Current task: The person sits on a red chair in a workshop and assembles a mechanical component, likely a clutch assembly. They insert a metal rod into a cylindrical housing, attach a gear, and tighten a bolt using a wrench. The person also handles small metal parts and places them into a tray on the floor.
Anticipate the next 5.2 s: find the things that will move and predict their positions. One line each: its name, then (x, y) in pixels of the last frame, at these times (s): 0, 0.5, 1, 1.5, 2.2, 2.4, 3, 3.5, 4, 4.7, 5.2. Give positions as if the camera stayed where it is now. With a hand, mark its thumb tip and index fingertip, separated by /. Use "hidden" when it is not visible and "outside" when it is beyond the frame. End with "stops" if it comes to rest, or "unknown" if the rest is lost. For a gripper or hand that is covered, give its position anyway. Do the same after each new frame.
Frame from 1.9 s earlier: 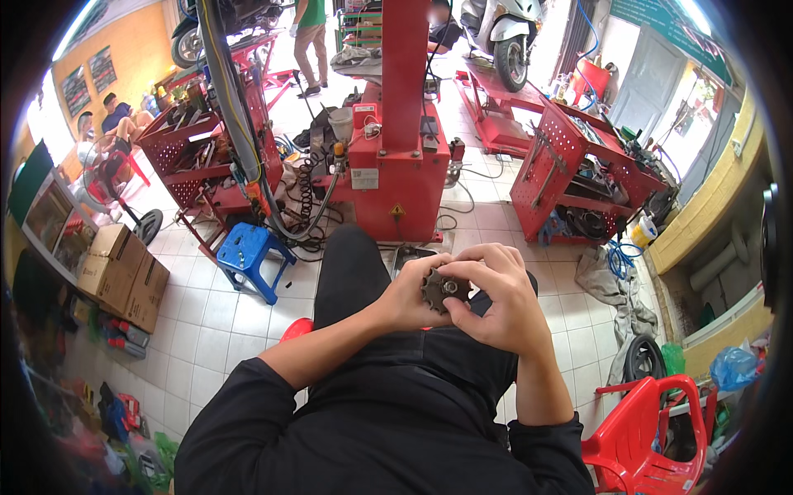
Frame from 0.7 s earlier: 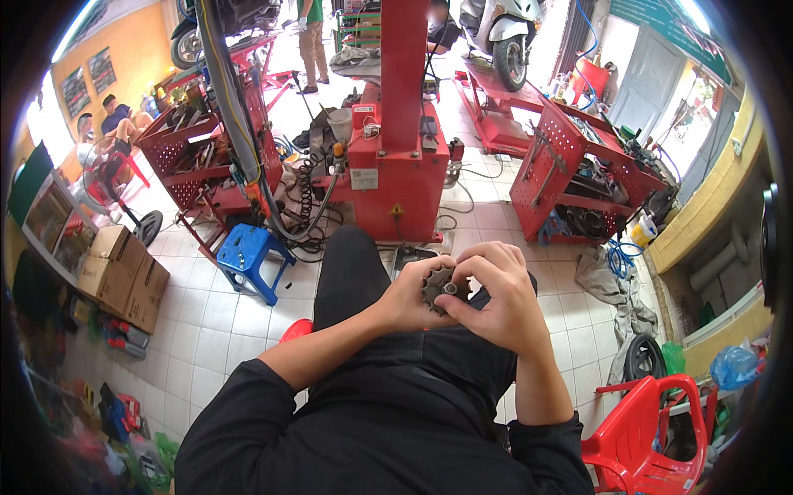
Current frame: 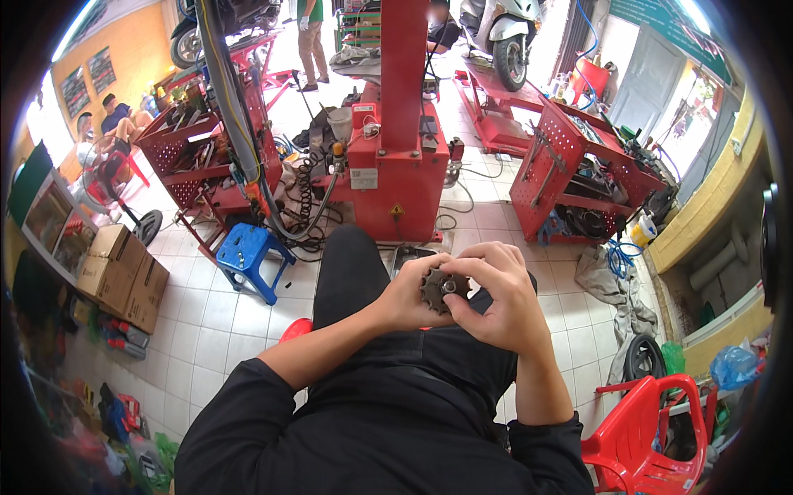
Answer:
cylindrical metal housing with gear and rod: (444, 288) (443, 287) (439, 288) (442, 285) (439, 284) (438, 281) (436, 259) (438, 234) (427, 214) (428, 214) (449, 218)
left hand: (462, 315)/(463, 278) (462, 315)/(463, 276) (459, 311)/(461, 274) (458, 314)/(460, 276) (460, 310)/(461, 273) (459, 306)/(461, 270) (453, 240)/(458, 240) (458, 220)/(457, 223) (431, 193)/(431, 199) (410, 197)/(426, 204) (427, 210)/(447, 219)
right hand: (452, 299)/(457, 276) (452, 298)/(461, 277) (449, 297)/(458, 279) (448, 298)/(459, 279) (458, 292)/(454, 276) (460, 287)/(453, 271) (447, 217)/(446, 217) (451, 203)/(449, 208) (448, 209)/(450, 212) (424, 224)/(440, 204) (444, 214)/(458, 207)

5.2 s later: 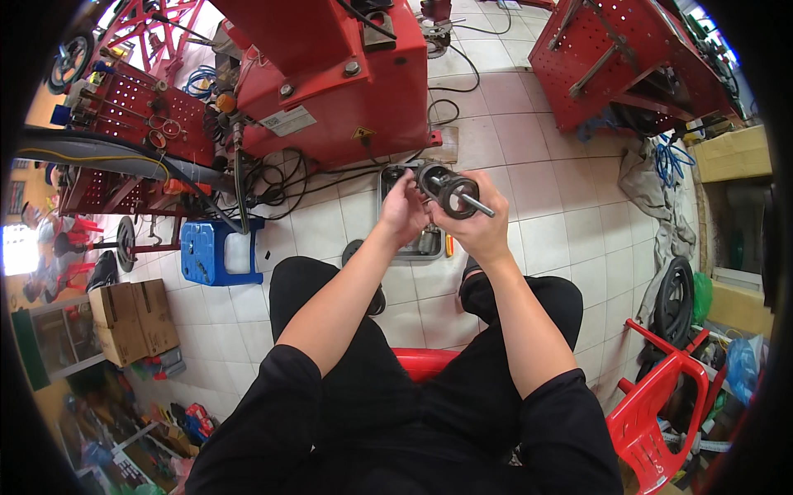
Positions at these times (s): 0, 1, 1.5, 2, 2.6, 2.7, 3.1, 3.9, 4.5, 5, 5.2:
cylindrical metal housing with gear and rod: (447, 191) (451, 199) (449, 203) (409, 188) (405, 175) (408, 174) (408, 166) (392, 157) (397, 164) (406, 319) (404, 477)
long hex bolt: hidden hidden hidden hidden hidden hidden hidden hidden hidden (541, 295) outside
left hand: (405, 167)/(443, 176) (398, 164)/(416, 173) (463, 232)/(457, 173) (405, 158)/(425, 157) (381, 140)/(420, 164) (365, 141)/(427, 162) (364, 140)/(421, 149) (356, 134)/(403, 135) (363, 148)/(393, 146) (400, 322)/(418, 295) (410, 487)/(414, 468)
right hand: (434, 207)/(461, 180) (439, 212)/(459, 196) (440, 215)/(450, 185) (458, 201)/(467, 202) (401, 244)/(403, 239) (399, 248)/(400, 243) (396, 252)/(396, 248) (395, 254)/(397, 253) (419, 173)/(416, 175) (551, 306)/(547, 303) outside

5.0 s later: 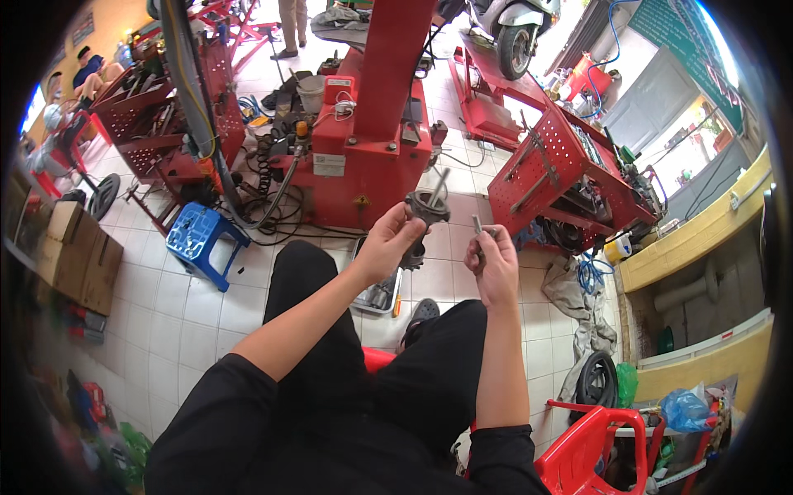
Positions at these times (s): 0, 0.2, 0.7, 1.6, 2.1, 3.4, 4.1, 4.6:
cylindrical metal housing with gear and rod: (420, 226) (425, 280) (411, 334) (412, 328) (414, 327) (404, 311) (409, 324) (409, 325)
long hex bolt: (478, 228) (495, 276) (485, 348) (472, 338) (475, 335) (465, 327) (465, 338) (469, 344)
hex bolt: hidden (523, 289) (514, 374) (511, 371) hidden (502, 370) (507, 375) (508, 382)
left hand: (420, 221)/(427, 218) (428, 289)/(433, 267) (407, 348)/(420, 313) (413, 340)/(423, 312) (416, 337)/(427, 313) (406, 320)/(422, 301) (411, 338)/(420, 311) (408, 341)/(425, 306)
right hand: (483, 233)/(481, 234) (504, 286)/(504, 282) (496, 362)/(503, 352) (491, 344)/(484, 339) (504, 333)/(480, 341) (476, 346)/(485, 333) (481, 350)/(488, 334) (481, 358)/(486, 344)

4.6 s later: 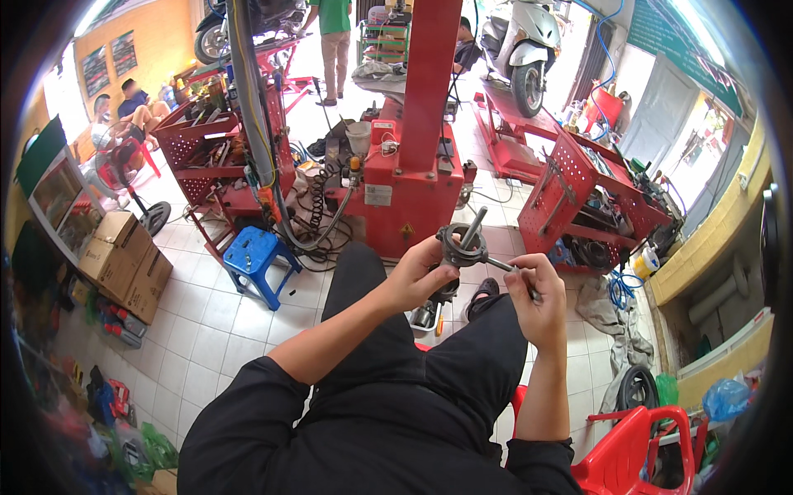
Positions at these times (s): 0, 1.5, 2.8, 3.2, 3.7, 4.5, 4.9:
left hand: (457, 269)/(466, 243) (466, 302)/(465, 259) (462, 297)/(467, 258) (463, 298)/(467, 261) stops

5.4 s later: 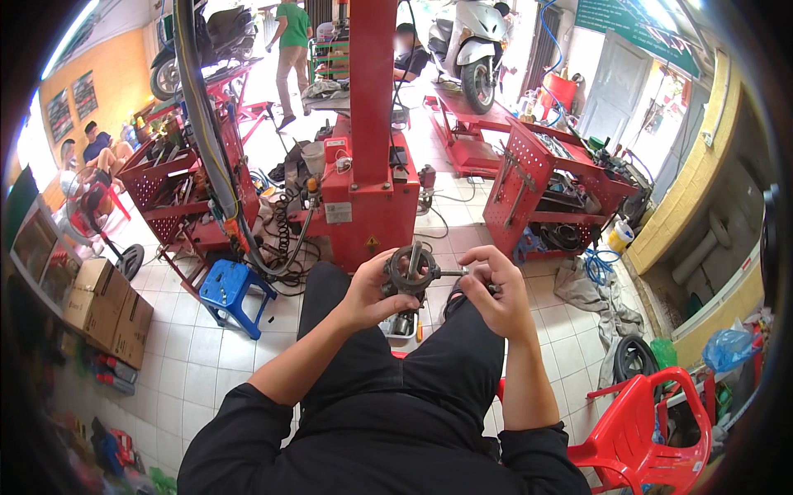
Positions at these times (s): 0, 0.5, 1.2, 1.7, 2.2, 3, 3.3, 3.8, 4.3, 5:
left hand: (421, 306)/(420, 272) (420, 304)/(420, 268) (414, 298)/(412, 253) (414, 300)/(413, 254) (415, 300)/(414, 254) (417, 299)/(415, 262) (419, 302)/(415, 259) (420, 302)/(413, 251) (419, 302)/(415, 262) (418, 301)/(418, 264)
right hand: (463, 275)/(465, 271) (464, 275)/(466, 269) (637, 438)/(608, 439) outside outside outside outside outside outside outside

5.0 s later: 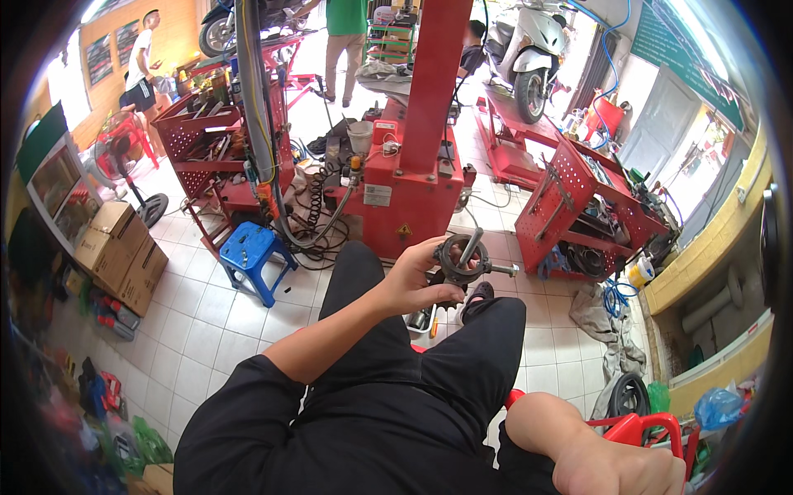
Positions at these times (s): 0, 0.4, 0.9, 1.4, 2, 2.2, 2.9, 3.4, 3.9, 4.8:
cylindrical metal housing with gear and rod: (457, 264) (454, 262) (463, 265) (463, 268) (463, 271) (460, 270) (459, 271) (459, 271) (459, 271) (466, 286)
long hex bolt: (503, 270) (500, 268) (499, 268) (505, 275) (504, 280) (502, 278) (502, 278) (501, 279) (502, 279) (509, 294)
hex bolt: hidden hidden (529, 288) (533, 295) (538, 304) (539, 307) (537, 307) (537, 305) (537, 308) (540, 315)
left hand: (463, 301)/(470, 263) (462, 301)/(467, 251) (466, 292)/(474, 256) (464, 295)/(474, 259) (464, 300)/(471, 268) (463, 300)/(466, 268) (463, 300)/(466, 266) (461, 301)/(464, 266) (461, 300)/(467, 263) (465, 328)/(467, 283)

